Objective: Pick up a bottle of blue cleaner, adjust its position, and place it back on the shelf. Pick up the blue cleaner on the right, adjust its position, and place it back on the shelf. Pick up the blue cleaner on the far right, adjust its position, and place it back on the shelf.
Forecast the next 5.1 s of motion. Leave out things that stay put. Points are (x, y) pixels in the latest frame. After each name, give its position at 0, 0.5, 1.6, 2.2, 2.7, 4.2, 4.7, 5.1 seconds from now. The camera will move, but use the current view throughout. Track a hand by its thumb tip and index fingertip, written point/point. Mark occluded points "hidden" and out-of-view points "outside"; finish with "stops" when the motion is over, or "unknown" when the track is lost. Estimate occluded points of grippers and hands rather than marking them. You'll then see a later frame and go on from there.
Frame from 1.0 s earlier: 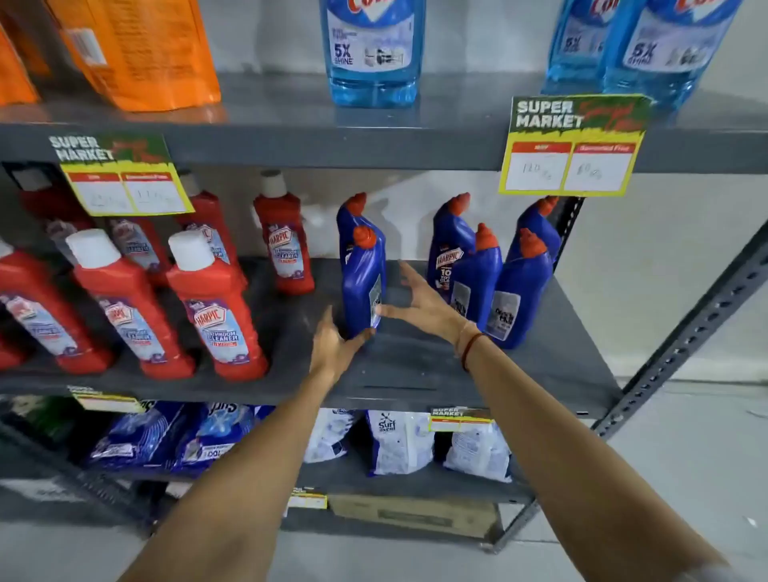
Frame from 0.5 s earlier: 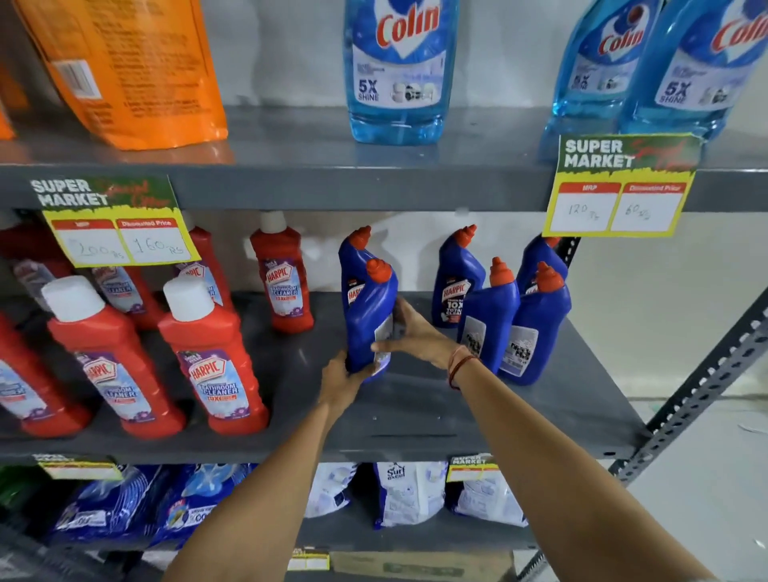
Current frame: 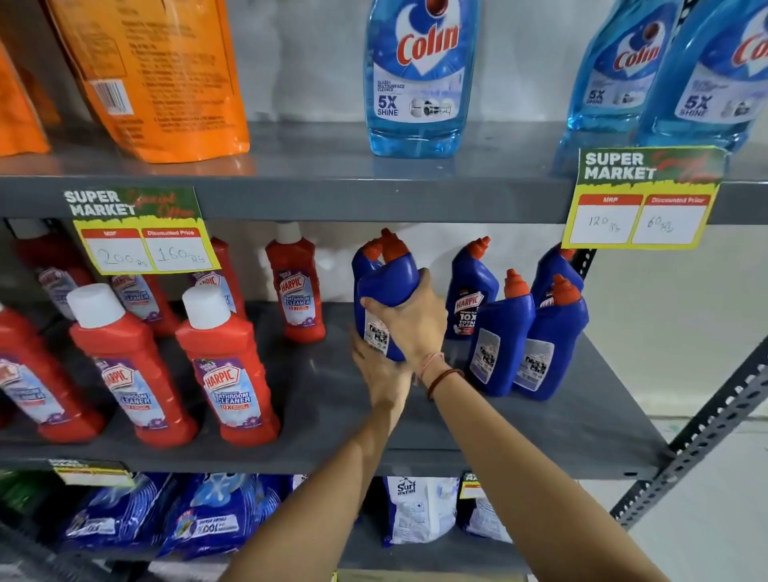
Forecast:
blue Harpic cleaner bottle with red cap: (386, 300) (386, 315) (374, 342) stops
blue Harpic cleaner bottle with red cap: (500, 338) (500, 338) (503, 335) (488, 327) (463, 333) (470, 342) stops
blue Harpic cleaner bottle with red cap: (551, 342) (551, 342) (551, 342) (551, 342) (551, 342) (574, 325) (597, 334) (586, 339)
left hand: (426, 344)/(367, 322) (399, 372)/(393, 353) (478, 394)/(456, 350) (488, 391)/(482, 364) (456, 369)/(466, 362) (598, 381)/(578, 359) (588, 382)/(572, 360) (567, 391)/(551, 373)
right hand: (362, 296)/(402, 281) (370, 321)/(395, 298) (493, 347)/(515, 349) (464, 343)/(502, 335) (435, 351)/(484, 314) (558, 339)/(590, 328) (571, 335)/(613, 321) (586, 357)/(605, 341)

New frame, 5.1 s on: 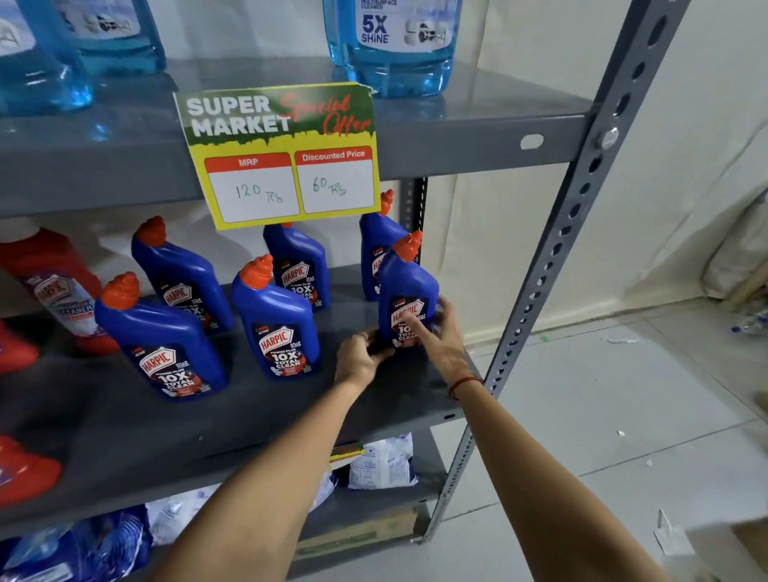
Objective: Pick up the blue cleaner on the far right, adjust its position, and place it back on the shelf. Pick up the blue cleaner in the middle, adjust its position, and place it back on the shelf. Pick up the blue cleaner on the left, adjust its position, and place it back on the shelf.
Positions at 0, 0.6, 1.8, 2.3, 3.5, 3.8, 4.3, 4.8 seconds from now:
blue Harpic cleaner bottle with red cap: (164, 347) (164, 347) (164, 347) (164, 347) (164, 347) (164, 347) (166, 347) (167, 392)
blue Harpic cleaner bottle with red cap: (277, 324) (277, 324) (277, 324) (290, 325) (313, 368) stops
blue Harpic cleaner bottle with red cap: (407, 296) (417, 329) (421, 347) stops
left hand: (395, 351)/(384, 335) (400, 389)/(391, 370) (288, 393)/(282, 376) (285, 379)/(271, 356) (282, 423)/(267, 394) (160, 414)/(155, 400) (169, 399)/(155, 373) (163, 451)/(144, 421)
right hand: (403, 316)/(426, 295) (424, 359)/(432, 343) (334, 388)/(338, 371) (301, 369)/(320, 338) (334, 417)/(353, 396) (202, 434)/(215, 410) (178, 385)/(207, 348) (193, 429)/(215, 390)

